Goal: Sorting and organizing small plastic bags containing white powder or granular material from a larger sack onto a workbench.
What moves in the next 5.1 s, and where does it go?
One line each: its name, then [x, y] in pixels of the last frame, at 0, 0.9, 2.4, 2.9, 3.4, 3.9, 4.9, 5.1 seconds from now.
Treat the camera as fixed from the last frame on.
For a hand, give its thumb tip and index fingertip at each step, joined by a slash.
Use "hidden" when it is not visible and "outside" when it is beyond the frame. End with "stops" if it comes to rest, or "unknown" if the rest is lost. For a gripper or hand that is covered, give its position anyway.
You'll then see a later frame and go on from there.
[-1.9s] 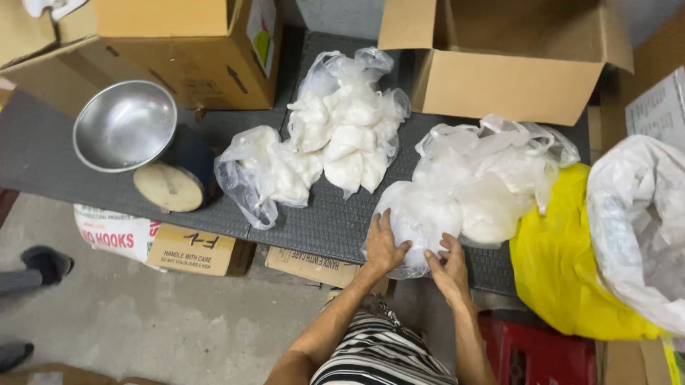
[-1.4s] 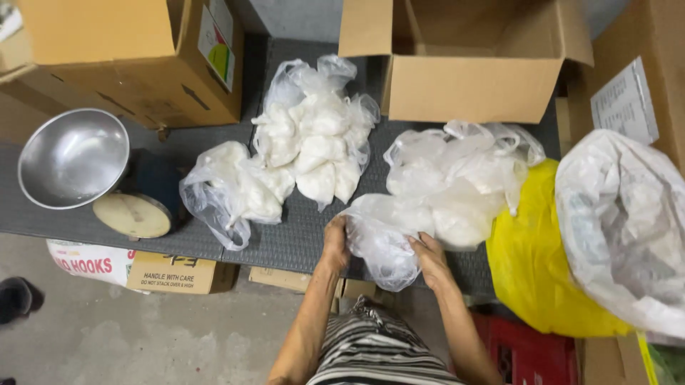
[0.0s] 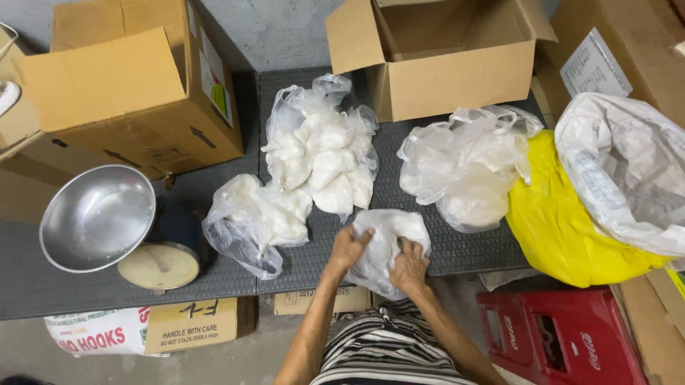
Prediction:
translucent plastic carrier bag: [385, 246] [344, 232] [329, 243] stops
small clear plastic bag: hidden [379, 208] [413, 192] [418, 208] [418, 210] [419, 211] [396, 212] [394, 215]
left hand: [372, 232]/[363, 240] [373, 214]/[373, 207] [367, 197]/[373, 199] [417, 240]/[419, 234] [418, 257]/[421, 244] [386, 236]/[369, 200] [340, 197]/[351, 190] [349, 195]/[354, 194]
right hand: [389, 269]/[397, 261] [406, 211]/[401, 204] [448, 207]/[450, 200] [437, 218]/[431, 216] [424, 218]/[421, 214] [424, 216]/[426, 212] [456, 208]/[448, 202] [424, 232]/[423, 224]

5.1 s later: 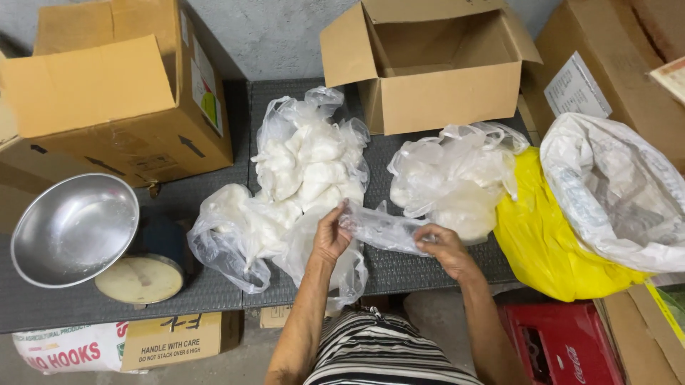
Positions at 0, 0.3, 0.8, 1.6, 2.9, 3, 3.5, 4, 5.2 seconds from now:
small clear plastic bag: [385, 229] [395, 235] [389, 243] [373, 234] [398, 236] [405, 240] [399, 237] [403, 231] [410, 232]
small packet of white powder: hidden hidden hidden [326, 176] [395, 269] [388, 269] [394, 246] [401, 234] [410, 234]
left hand: [340, 209]/[345, 208] [373, 241]/[367, 228] [364, 240]/[357, 232] [352, 232]/[346, 226] [378, 242]/[375, 242] [380, 245]/[378, 246] [383, 246]/[382, 239] [380, 235]/[369, 210] [397, 239]/[402, 219]
right hand: [416, 246]/[414, 238] [425, 244]/[427, 200] [368, 191]/[365, 178] [342, 188]/[342, 182] [416, 239]/[417, 230] [413, 240]/[409, 236] [409, 230]/[406, 229] [441, 233]/[447, 228] [435, 222]/[431, 216]

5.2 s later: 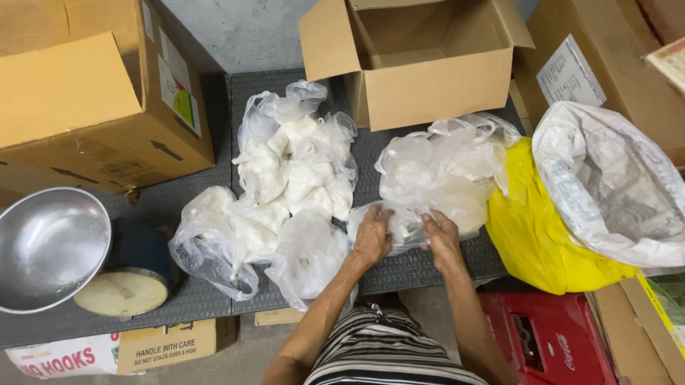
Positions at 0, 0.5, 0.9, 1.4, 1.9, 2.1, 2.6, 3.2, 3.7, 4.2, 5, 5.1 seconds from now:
translucent plastic carrier bag: [307, 257] [307, 257] [307, 257] [307, 257] [307, 257] [307, 257] [307, 257] [307, 257] [293, 256] [333, 240] stops
small clear plastic bag: [398, 227] [400, 218] [387, 238] [490, 150] hidden hidden hidden hidden hidden hidden hidden hidden
small packet of white powder: [398, 229] [395, 227] [374, 240] [476, 157] hidden hidden hidden hidden hidden hidden hidden hidden
small packet of white powder: hidden hidden hidden [260, 184] [260, 184] [260, 184] [254, 186] [382, 203] [396, 216] stops
left hand: [386, 234]/[390, 213] [379, 213]/[373, 206] [416, 242]/[423, 230] [383, 252]/[379, 237] [323, 225]/[319, 221] [316, 203]/[299, 197] [254, 191]/[241, 192] [377, 214]/[374, 198] [290, 266]/[292, 248] [328, 252]/[326, 244] [330, 245]/[326, 240] [330, 244]/[326, 240]
right hand: [424, 216]/[420, 210] [434, 214]/[427, 209] [386, 251]/[388, 242] [503, 142]/[512, 133] [356, 211]/[352, 203] [343, 248]/[338, 241] [348, 236]/[343, 231] [385, 208]/[388, 200] [324, 239]/[329, 223] [367, 225]/[364, 212] [359, 228]/[362, 213] [358, 226]/[360, 212]

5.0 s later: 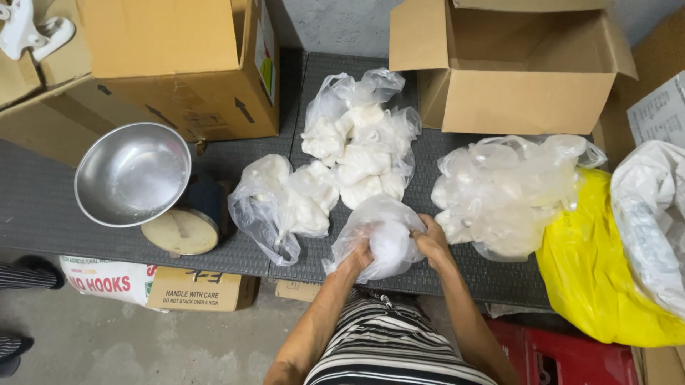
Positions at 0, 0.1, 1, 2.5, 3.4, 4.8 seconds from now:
translucent plastic carrier bag: [380, 237] [380, 238] [390, 247] [389, 235] [391, 235] [373, 239]
left hand: [379, 239]/[374, 233] [378, 239]/[373, 233] [392, 215]/[403, 218] [356, 214]/[360, 213] [368, 224]/[370, 205] [378, 258]/[384, 249]
right hand: [412, 230]/[416, 216] [412, 228]/[416, 214] [403, 240]/[405, 217] [423, 222]/[415, 212] [426, 233]/[425, 214] [404, 229]/[402, 226]

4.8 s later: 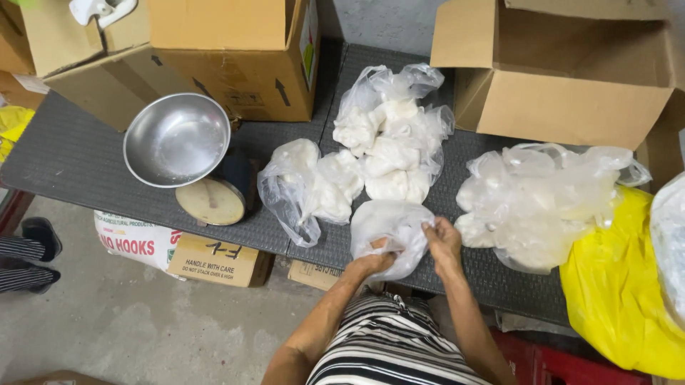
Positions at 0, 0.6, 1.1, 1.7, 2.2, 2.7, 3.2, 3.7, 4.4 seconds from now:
translucent plastic carrier bag: [391, 235] [386, 218] [316, 146] [330, 171] stops
left hand: [394, 254]/[401, 246] [395, 237]/[387, 237] [336, 189]/[337, 168] [473, 270]/[482, 264] outside outside outside outside outside
right hand: [424, 227]/[423, 225] [403, 248]/[397, 231] [359, 193]/[383, 149] [490, 275]/[500, 252] outside outside outside outside outside

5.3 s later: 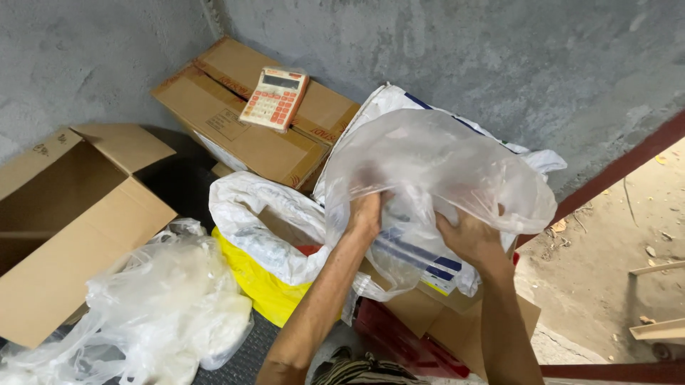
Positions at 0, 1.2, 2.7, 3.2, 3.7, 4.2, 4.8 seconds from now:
large clear plastic bag: [433, 182] [449, 178] [409, 212] [409, 212] hidden hidden hidden
small clear plastic bag: hidden [398, 233] [278, 345] [225, 374] outside outside outside
left hand: [373, 173]/[371, 170] [364, 249]/[360, 227] outside/[192, 351] outside outside outside outside
right hand: [434, 214]/[445, 195] [449, 222]/[454, 206] [311, 302]/[307, 296] [252, 331]/[239, 332] outside outside outside

